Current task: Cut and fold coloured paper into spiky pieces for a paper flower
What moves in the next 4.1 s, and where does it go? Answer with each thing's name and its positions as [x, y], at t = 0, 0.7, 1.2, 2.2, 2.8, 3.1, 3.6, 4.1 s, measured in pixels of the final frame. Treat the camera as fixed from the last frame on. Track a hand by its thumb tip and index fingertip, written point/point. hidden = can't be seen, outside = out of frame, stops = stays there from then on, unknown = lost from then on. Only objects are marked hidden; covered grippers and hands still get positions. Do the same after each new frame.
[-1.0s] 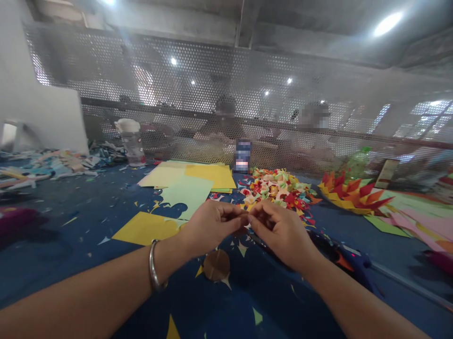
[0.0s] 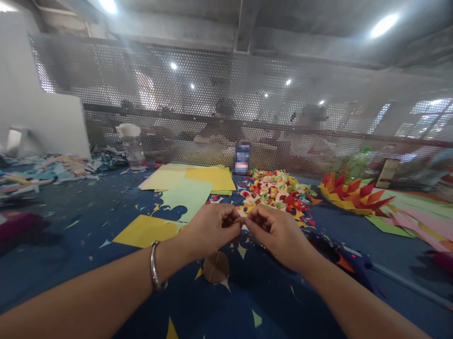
left hand: [241, 226]/[239, 231] [241, 229]/[239, 231] [240, 228]/[235, 230] [243, 215]/[239, 219] [248, 213]/[243, 217] [254, 222]/[250, 216] [250, 218]/[247, 219] [249, 222]/[248, 221]

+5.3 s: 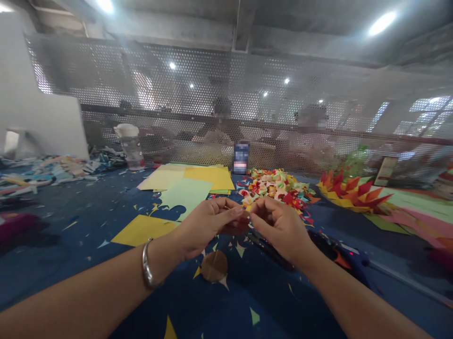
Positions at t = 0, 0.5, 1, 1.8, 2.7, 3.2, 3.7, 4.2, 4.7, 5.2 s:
left hand: [245, 209]/[246, 215] [243, 209]/[241, 211] [243, 209]/[239, 213] [245, 213]/[242, 214] [245, 213]/[241, 215] [244, 212]/[240, 213] [245, 215]/[241, 213] [247, 217]/[243, 215] stops

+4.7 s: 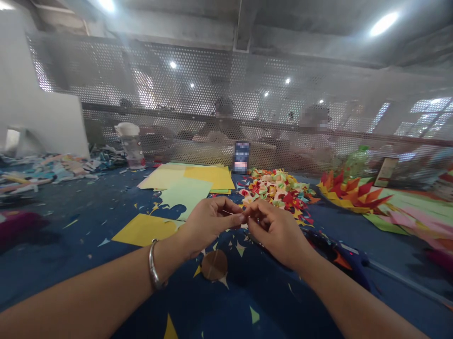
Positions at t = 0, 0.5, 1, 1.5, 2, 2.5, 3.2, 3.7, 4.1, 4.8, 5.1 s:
small light green paper circle: hidden hidden hidden hidden hidden hidden hidden [227, 227] [226, 228] [238, 231] [241, 236]
left hand: [247, 218]/[244, 215] [247, 219]/[243, 216] [246, 216]/[246, 216] [244, 225]/[246, 216] [243, 225]/[244, 219] [242, 226]/[243, 219] [242, 220]/[243, 214] [233, 219]/[237, 216] [217, 226]/[227, 230] [228, 225]/[235, 230] [240, 239]/[242, 232]
right hand: [249, 222]/[247, 220] [249, 221]/[247, 220] [249, 220]/[249, 222] [250, 221]/[250, 223] [250, 222]/[249, 225] [250, 224]/[249, 226] [248, 223]/[249, 228] [249, 221]/[250, 225] [250, 220]/[250, 225] [246, 235]/[245, 239] [250, 238]/[252, 240]

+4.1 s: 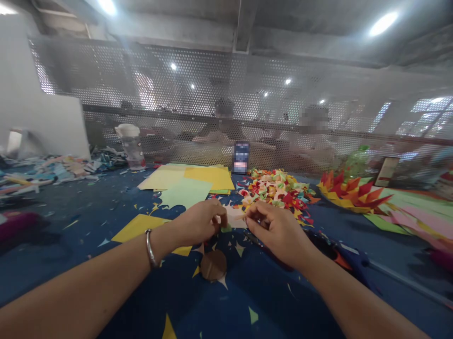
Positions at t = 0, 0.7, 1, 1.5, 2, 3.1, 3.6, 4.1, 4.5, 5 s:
small light green paper circle: [226, 228] [237, 231] [241, 236] [240, 231] [241, 230] [239, 222] stops
left hand: [216, 226]/[226, 230] [228, 225]/[235, 231] [239, 239]/[242, 232] [238, 233]/[243, 218] [245, 231]/[240, 230] [241, 218]/[242, 223] [244, 221]/[241, 223] [244, 223]/[241, 226] [242, 227]/[240, 230] [243, 225]/[238, 234]
right hand: [249, 220]/[249, 225] [245, 235]/[245, 239] [249, 238]/[251, 240] [244, 232]/[246, 232] [242, 229]/[246, 233] [244, 223]/[248, 232] [244, 221]/[249, 232] [244, 224]/[249, 234] [244, 226]/[251, 236] [246, 225]/[253, 234]

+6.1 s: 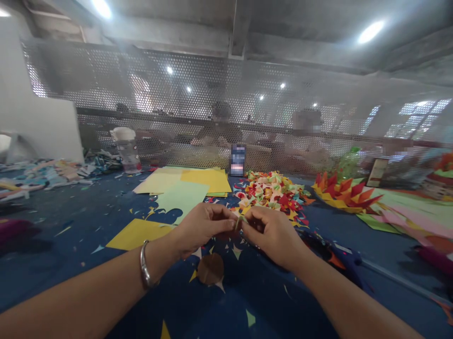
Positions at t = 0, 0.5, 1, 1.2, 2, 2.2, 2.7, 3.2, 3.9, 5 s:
left hand: [240, 225]/[239, 225] [245, 224]/[240, 224] [238, 218]/[233, 220] [239, 219]/[233, 222] [241, 214]/[237, 222] [240, 212]/[236, 218] [240, 214]/[237, 213] [242, 216]/[236, 214] [240, 211]/[236, 212] [240, 217]/[239, 215]
right hand: [244, 225]/[252, 233] [244, 224]/[249, 231] [244, 214]/[249, 231] [241, 218]/[247, 231] [240, 219]/[246, 228] [241, 219]/[245, 228] [241, 223]/[246, 231] [242, 227]/[245, 233] [240, 229]/[240, 227] [242, 225]/[244, 230]

